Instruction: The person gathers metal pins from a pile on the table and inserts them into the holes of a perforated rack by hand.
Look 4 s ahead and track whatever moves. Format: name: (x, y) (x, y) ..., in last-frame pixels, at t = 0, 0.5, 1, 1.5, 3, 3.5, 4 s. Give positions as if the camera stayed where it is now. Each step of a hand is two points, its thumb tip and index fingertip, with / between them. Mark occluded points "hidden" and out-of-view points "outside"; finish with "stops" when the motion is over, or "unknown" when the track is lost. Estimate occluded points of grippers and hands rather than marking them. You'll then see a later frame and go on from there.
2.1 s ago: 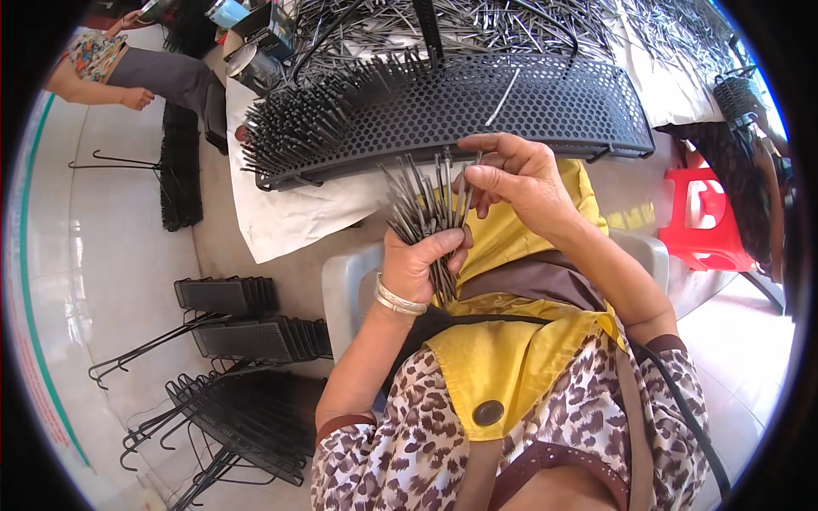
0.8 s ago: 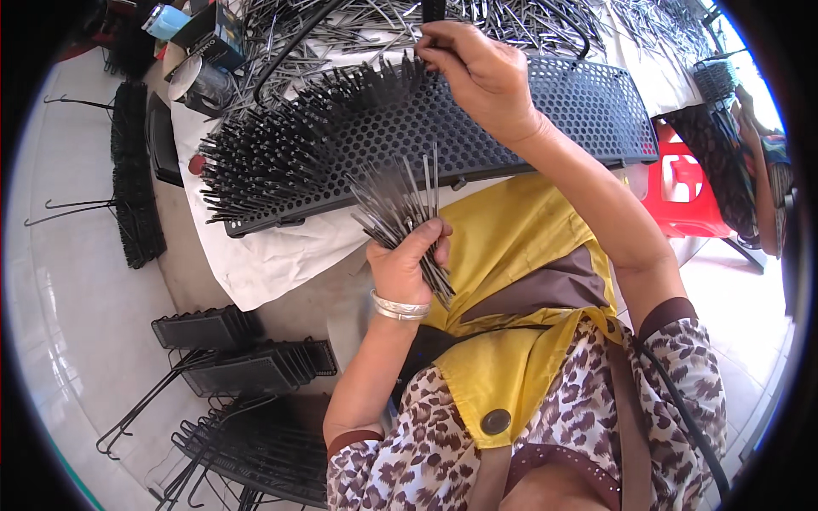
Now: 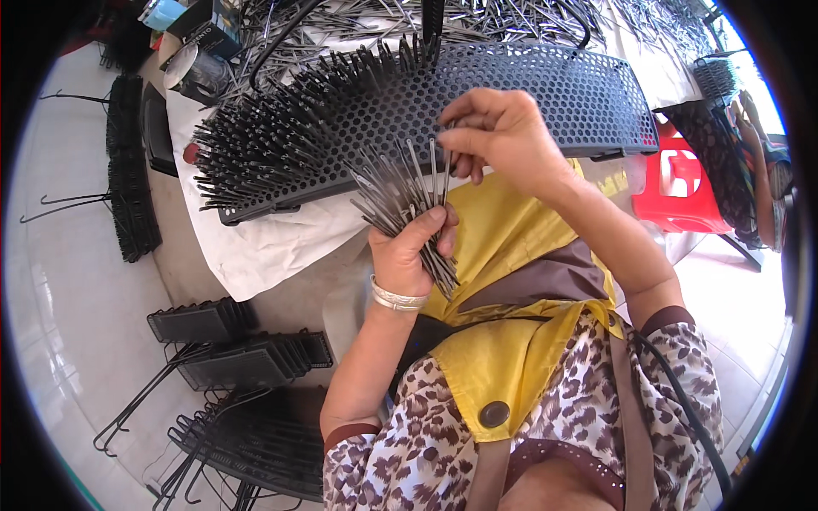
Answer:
few metal pins: hidden hidden hidden hidden hidden (457, 130) (415, 48)
right hand: (446, 133)/(440, 121) (409, 44)/(404, 26) (405, 73)/(385, 51) (390, 65)/(378, 53) (414, 112)/(415, 74) (459, 114)/(458, 112) (413, 56)/(410, 34)

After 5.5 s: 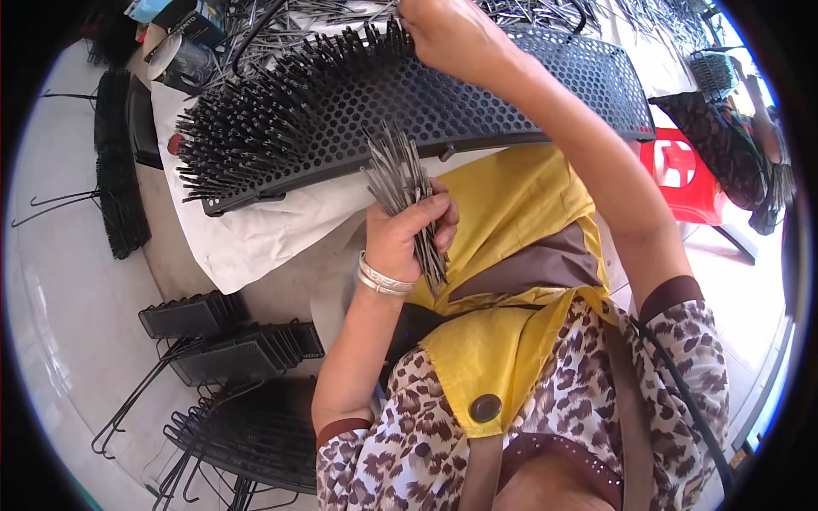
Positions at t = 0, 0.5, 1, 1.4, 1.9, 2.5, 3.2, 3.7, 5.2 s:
bundle of metal pins: (406, 194) (415, 199) stops
left hand: (440, 197)/(439, 191) (448, 212)/(451, 195) (444, 203)/(442, 194) (448, 208)/(446, 199) (450, 210)/(450, 203) (453, 213)/(452, 204) (449, 211)/(448, 202) (445, 208)/(442, 197) (449, 204)/(444, 198)
right hand: (414, 39)/(417, 33) (425, 143)/(424, 139) (447, 21)/(444, 14) (446, 28)/(437, 20) (446, 29)/(441, 21) (432, 34)/(433, 22) (397, 38)/(396, 30) (438, 104)/(437, 73) (442, 34)/(439, 33)

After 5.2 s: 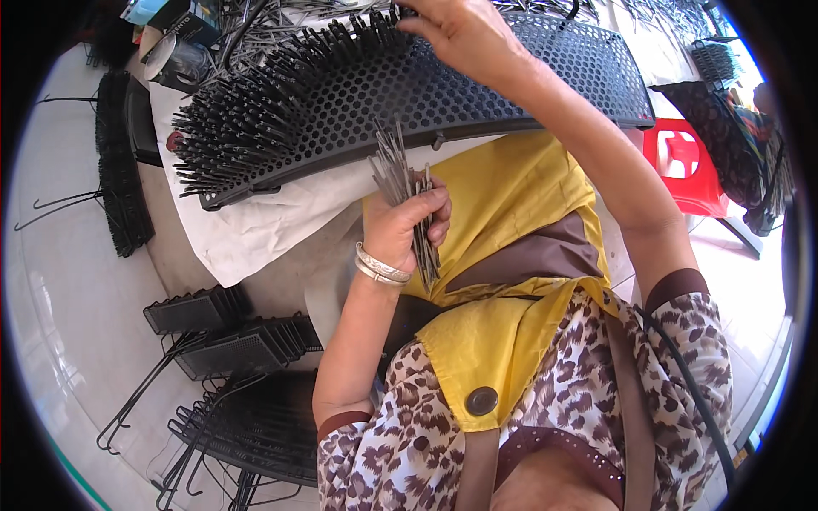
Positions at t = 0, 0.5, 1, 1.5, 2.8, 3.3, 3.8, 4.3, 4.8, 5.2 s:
bundle of metal pins: (406, 194) (393, 204) (382, 208) (378, 206) (377, 208) (379, 206) (378, 205) (390, 210) (370, 203) (368, 206)
few metal pins: hidden hidden hidden hidden hidden hidden hidden hidden (380, 102) (337, 57)
left hand: (442, 192)/(438, 187) (426, 199)/(421, 173) (413, 204)/(411, 187) (413, 203)/(412, 187) (409, 202)/(412, 182) (414, 202)/(416, 179) (412, 199)/(414, 179) (423, 212)/(427, 186) (401, 191)/(406, 169) (394, 187)/(399, 169)
right hand: (429, 22)/(426, 21) (427, 98)/(428, 87) (335, 28)/(333, 22) (315, 75)/(327, 63) (340, 118)/(350, 107) (335, 27)/(343, 12) (325, 53)/(321, 51) (366, 164)/(372, 156) (387, 59)/(382, 58) (351, 48)/(341, 37)

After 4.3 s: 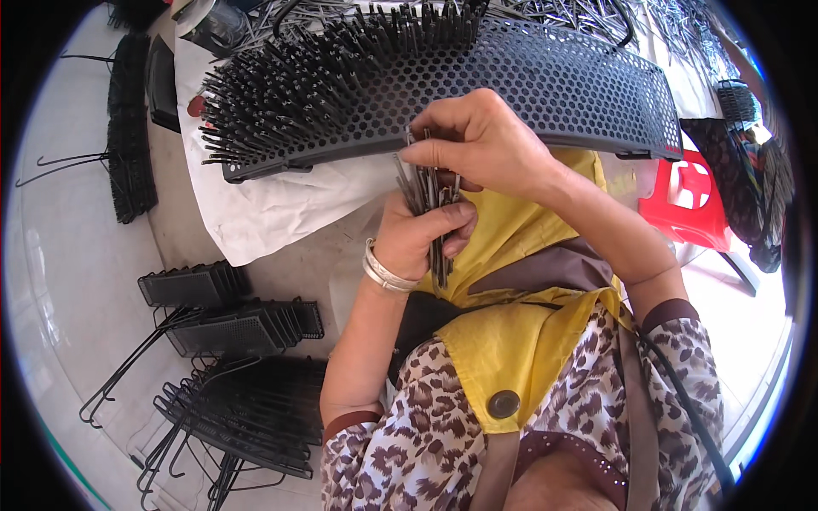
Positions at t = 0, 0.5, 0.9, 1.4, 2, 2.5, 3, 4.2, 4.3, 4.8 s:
bundle of metal pins: (429, 202) (408, 193) (405, 195) (406, 195) (406, 196) (413, 199) (425, 203) (401, 209) (405, 207) (448, 202)
few metal pins: hidden (443, 91) (405, 38) (418, 46) hidden hidden hidden hidden hidden hidden
left hand: (464, 208)/(469, 184) (444, 185)/(448, 163) (437, 179)/(440, 162) unknown
right hand: (416, 151)/(420, 145) (458, 50)/(451, 48) (421, 32)/(413, 18) (439, 31)/(430, 20) (369, 55)/(383, 51) (403, 81)/(391, 35) (438, 33)/(434, 31) (446, 206)/(424, 215) (430, 236)/(422, 212) (449, 217)/(447, 184)

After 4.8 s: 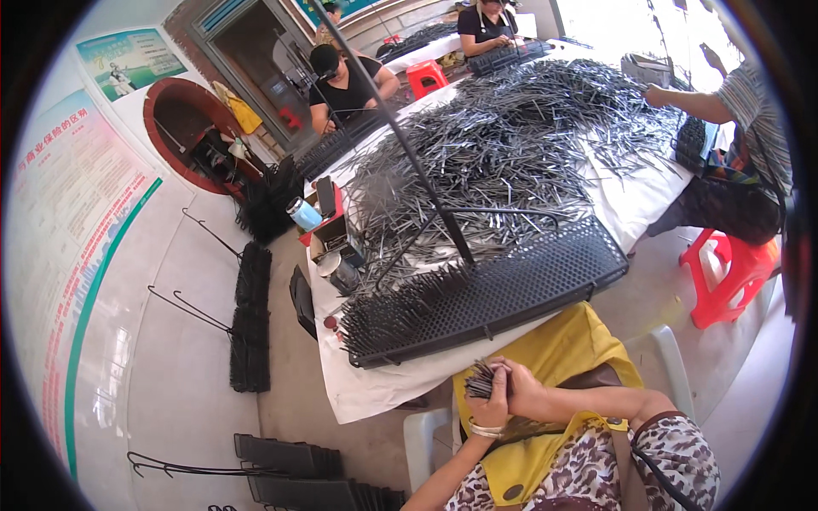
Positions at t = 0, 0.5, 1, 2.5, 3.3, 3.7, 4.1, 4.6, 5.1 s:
bundle of metal pins: (483, 381) (439, 377) (452, 386) (450, 389) (452, 389) (451, 383) (455, 386) (457, 383) (450, 378)
left hand: (498, 369)/(503, 370) (457, 370)/(462, 367) (472, 379)/(475, 376) (467, 378)/(473, 380) (469, 379)/(476, 383) (467, 374)/(476, 378) (471, 377)/(478, 378) (469, 374)/(481, 369) (463, 373)/(476, 369)
right hand: (488, 392)/(484, 371) (472, 344)/(464, 350) (468, 361)/(471, 361) (455, 291)/(453, 285) (434, 283)/(438, 278) (448, 323)/(452, 308) (468, 316)/(465, 297) (450, 299)/(448, 295) (454, 307)/(459, 293)

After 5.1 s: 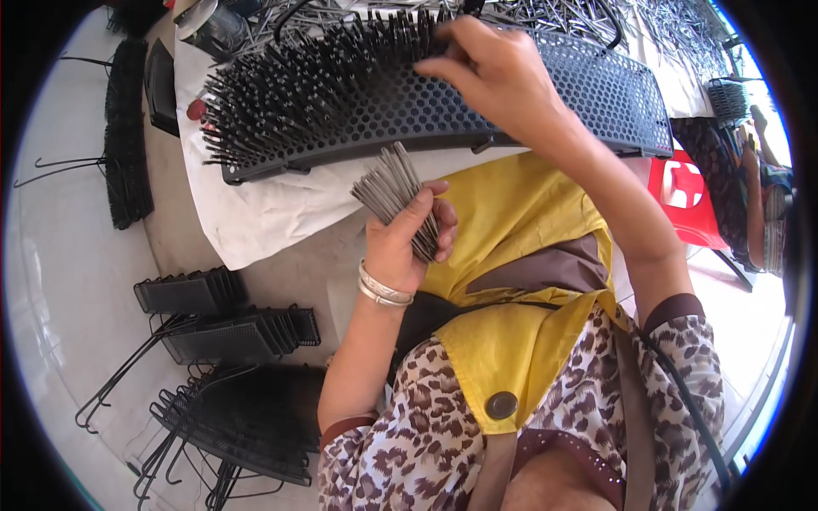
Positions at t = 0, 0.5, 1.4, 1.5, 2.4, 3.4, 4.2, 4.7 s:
bundle of metal pins: (399, 198) (407, 209) (411, 220) (411, 221) hidden (401, 221) stops
few metal pins: hidden (460, 176) (432, 49) (437, 54) hidden hidden hidden hidden
few metal pins: hidden hidden hidden hidden hidden (476, 147) (479, 36) hidden
left hand: (424, 195)/(441, 189) (437, 198)/(451, 191) (437, 207)/(453, 203) (438, 208)/(454, 203) unknown
right hand: (427, 79)/(440, 59) (454, 148)/(452, 148) (447, 41)/(443, 32) (457, 43)/(453, 33) (404, 36)/(409, 38) (478, 119)/(475, 118) (485, 33)/(484, 24) (439, 22)/(446, 11)

